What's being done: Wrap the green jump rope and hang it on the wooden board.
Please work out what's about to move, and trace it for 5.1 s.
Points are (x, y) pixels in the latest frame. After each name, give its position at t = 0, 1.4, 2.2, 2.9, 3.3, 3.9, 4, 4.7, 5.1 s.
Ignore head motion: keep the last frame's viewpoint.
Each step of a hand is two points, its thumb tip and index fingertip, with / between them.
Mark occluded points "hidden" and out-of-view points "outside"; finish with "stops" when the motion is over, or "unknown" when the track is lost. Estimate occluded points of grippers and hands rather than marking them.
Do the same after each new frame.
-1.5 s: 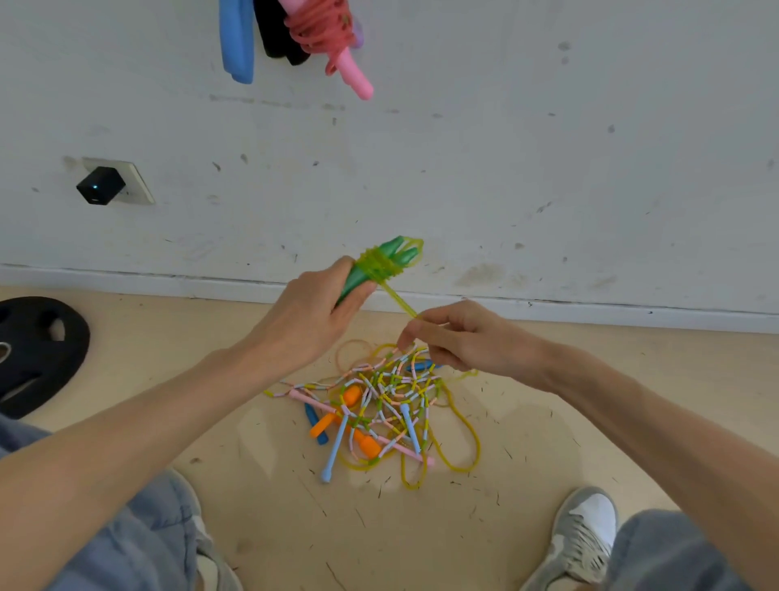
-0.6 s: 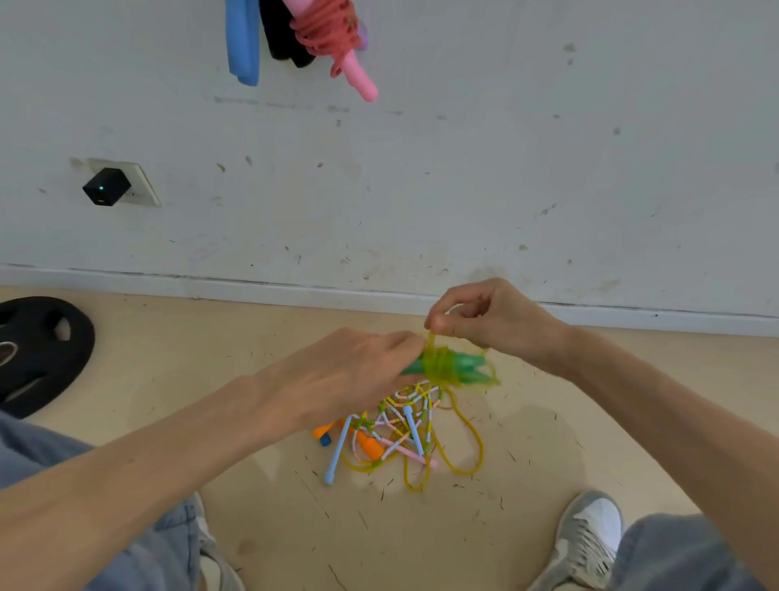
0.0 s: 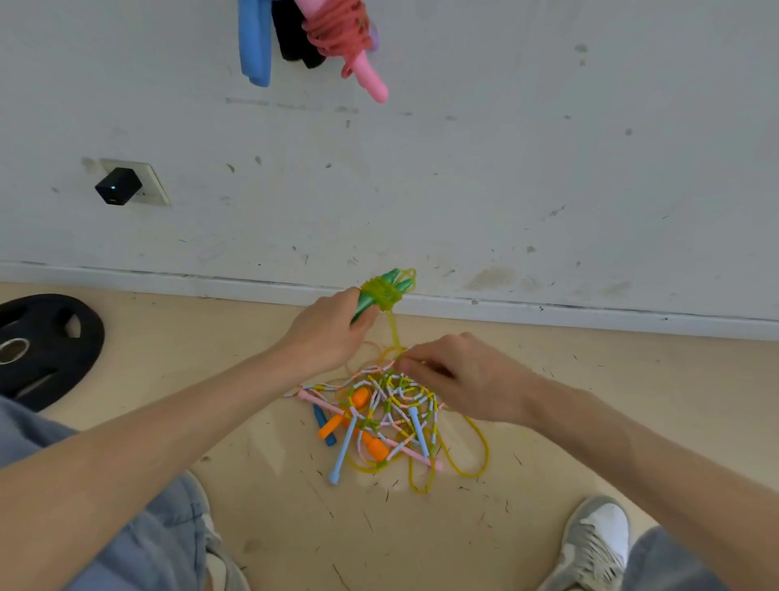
green jump rope: (382, 292) (395, 335) (396, 317) (401, 314) (393, 315) (400, 326) (401, 330) (385, 303) (370, 295)
left hand: (374, 304)/(356, 319) (378, 340)/(363, 334) (391, 334)/(373, 346) (409, 324)/(399, 300) (410, 312)/(414, 307) (410, 290)/(412, 321) (410, 295)/(415, 324) (396, 277)/(397, 299) (395, 277)/(395, 284)
right hand: (404, 362)/(417, 384) (423, 324)/(428, 333) (447, 321)/(438, 329) (425, 306)/(418, 307) (415, 328)/(407, 299) (456, 266)/(443, 273) (458, 263)/(437, 262) (427, 279)/(417, 259) (423, 286)/(413, 283)

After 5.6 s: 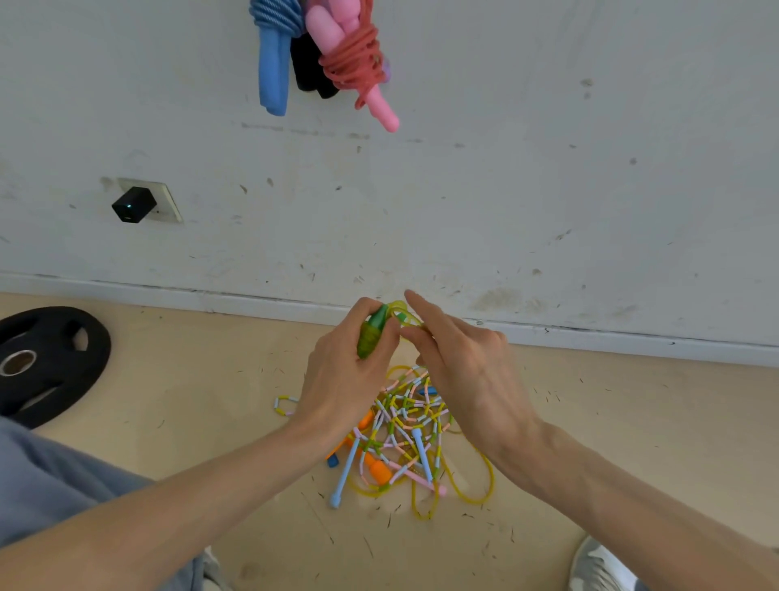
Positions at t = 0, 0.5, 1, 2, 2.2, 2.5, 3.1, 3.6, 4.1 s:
green jump rope: (376, 329) (386, 331) (394, 331) (400, 341) (408, 353) (400, 347) (399, 362) (401, 341) (398, 355)
left hand: (394, 318)/(389, 323) (407, 329)/(390, 320) (412, 338)/(393, 324) (420, 349)/(404, 328) (427, 362)/(408, 339) (420, 350)/(406, 339) (411, 335)/(427, 359) (425, 349)/(383, 357) (429, 373)/(416, 363)
right hand: (409, 332)/(404, 297) (418, 315)/(420, 317) (420, 322)/(417, 323) (431, 295)/(430, 308) (413, 316)/(429, 341) (429, 304)/(425, 320) (442, 282)/(437, 295) (439, 280)/(438, 292) (430, 298)/(426, 307)

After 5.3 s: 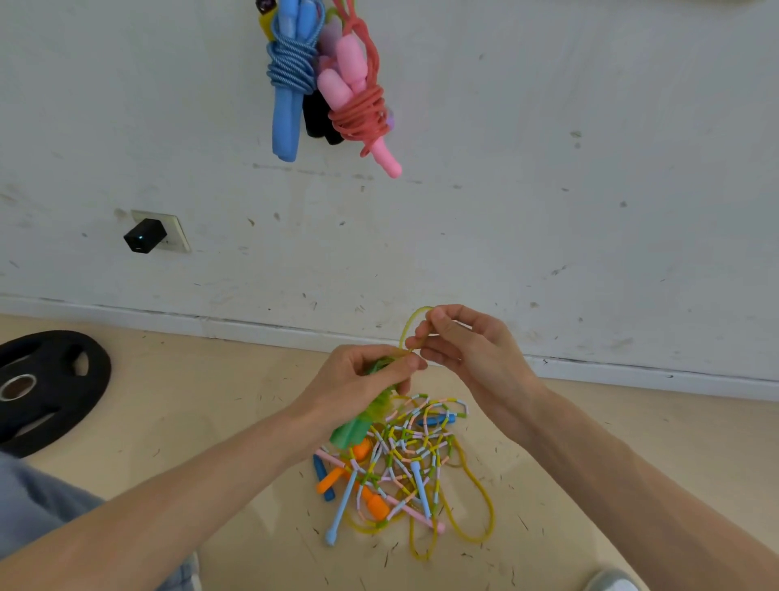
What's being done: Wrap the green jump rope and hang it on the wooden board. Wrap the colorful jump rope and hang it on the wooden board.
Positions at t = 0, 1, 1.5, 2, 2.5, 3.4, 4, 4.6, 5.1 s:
green jump rope: (375, 403) (410, 245) outside outside outside hidden hidden hidden hidden
colorful beaded jump rope with light blue handles: (396, 461) (396, 461) (396, 461) (396, 461) (396, 461) (396, 461) (387, 436) (392, 436) (392, 445)
left hand: (421, 354)/(423, 371) (427, 222)/(434, 227) outside outside outside (320, 463)/(324, 455) (344, 522)/(338, 512) (364, 489)/(345, 496) (340, 495)/(334, 513)
right hand: (433, 313)/(424, 324) (445, 177)/(436, 195) (466, 7)/(453, 15) outside outside (421, 457)/(431, 453) (396, 459)/(402, 441) (443, 412)/(439, 415) (414, 484)/(422, 487)

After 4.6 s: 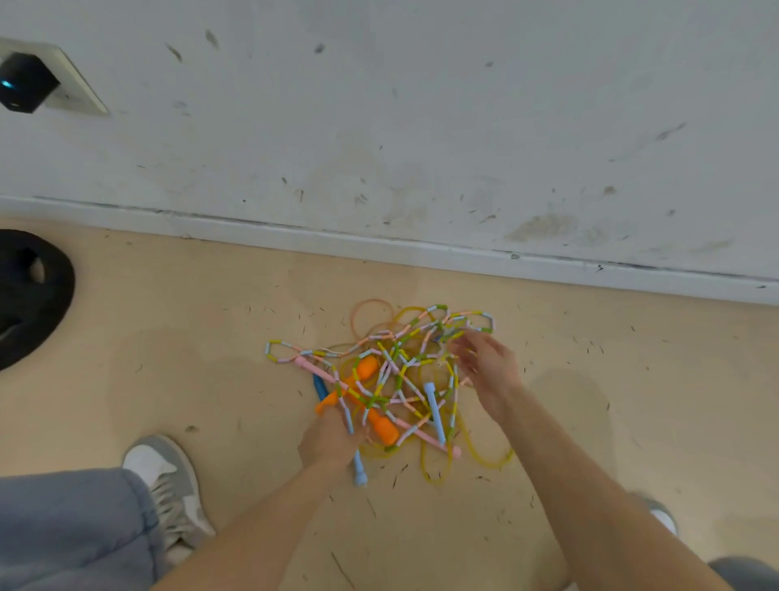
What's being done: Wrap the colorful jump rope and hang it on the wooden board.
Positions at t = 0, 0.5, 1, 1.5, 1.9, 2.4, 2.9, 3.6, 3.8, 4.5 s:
left hand: (370, 414)/(349, 419) (342, 420)/(336, 441) (337, 291)/(359, 308) (446, 305)/(457, 372) (446, 349)/(471, 390) (393, 375)/(392, 425) (387, 312)/(412, 361) (396, 422)/(366, 377) (444, 430)/(384, 449) (348, 248)/(316, 302)
right hand: (467, 332)/(462, 335) (428, 407)/(437, 409) (440, 280)/(418, 285) (432, 342)/(473, 311) (486, 306)/(469, 329) (492, 309)/(489, 325) (507, 281)/(459, 290) (417, 408)/(400, 392) (431, 394)/(431, 386) (442, 377)/(430, 375)

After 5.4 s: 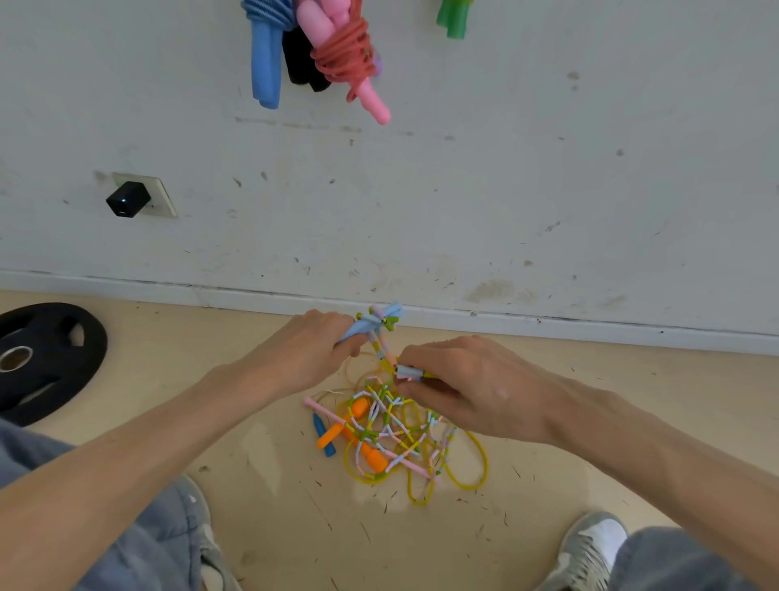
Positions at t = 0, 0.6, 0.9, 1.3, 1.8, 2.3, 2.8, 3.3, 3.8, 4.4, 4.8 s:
colorful beaded jump rope with light blue handles: (372, 324) (413, 334) (365, 287) (339, 266) (403, 365) (402, 312) (402, 280) (366, 270) (382, 324) (393, 315) (378, 284)
left hand: (358, 332)/(354, 343) (403, 352)/(386, 361) (366, 305)/(352, 335) (335, 283)/(339, 307) (375, 372)/(377, 360) (392, 333)/(390, 345) (389, 301)/(385, 322) (358, 287)/(345, 302) (331, 337)/(355, 320) (381, 339)/(377, 350) (368, 307)/(373, 328)
right hand: (404, 385)/(421, 388) (430, 353)/(445, 377) (405, 348)/(396, 374) (406, 355)/(401, 391) (433, 286)/(425, 296) (412, 368)/(417, 399) (419, 320)/(400, 344) (417, 319)/(403, 345) (412, 292)/(409, 329) (416, 335)/(401, 367) (419, 329)/(414, 362)

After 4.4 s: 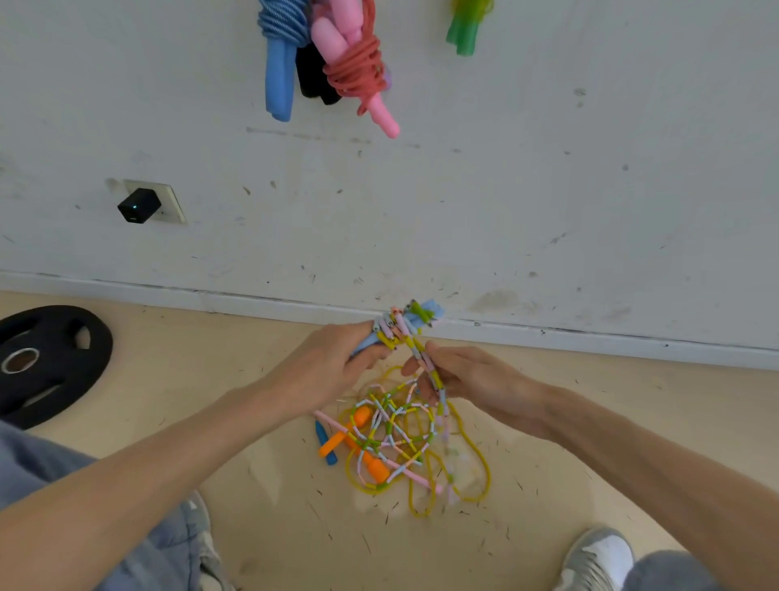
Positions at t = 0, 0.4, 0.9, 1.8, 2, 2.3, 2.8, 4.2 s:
colorful beaded jump rope with light blue handles: (399, 325) (385, 294) (378, 283) (429, 388) (431, 377) (405, 311) (395, 294) (404, 330)
left hand: (386, 349)/(383, 361) (374, 317)/(379, 338) (364, 303)/(365, 313) (384, 386)/(402, 378) (403, 384)/(415, 377) (401, 334)/(411, 354) (383, 318)/(389, 328) (390, 349)/(393, 343)
right hand: (422, 346)/(406, 378) (425, 340)/(420, 373) (419, 337)/(401, 369) (437, 317)/(441, 331) (433, 378)/(437, 392) (410, 351)/(406, 380) (416, 346)/(403, 367) (413, 365)/(403, 391)

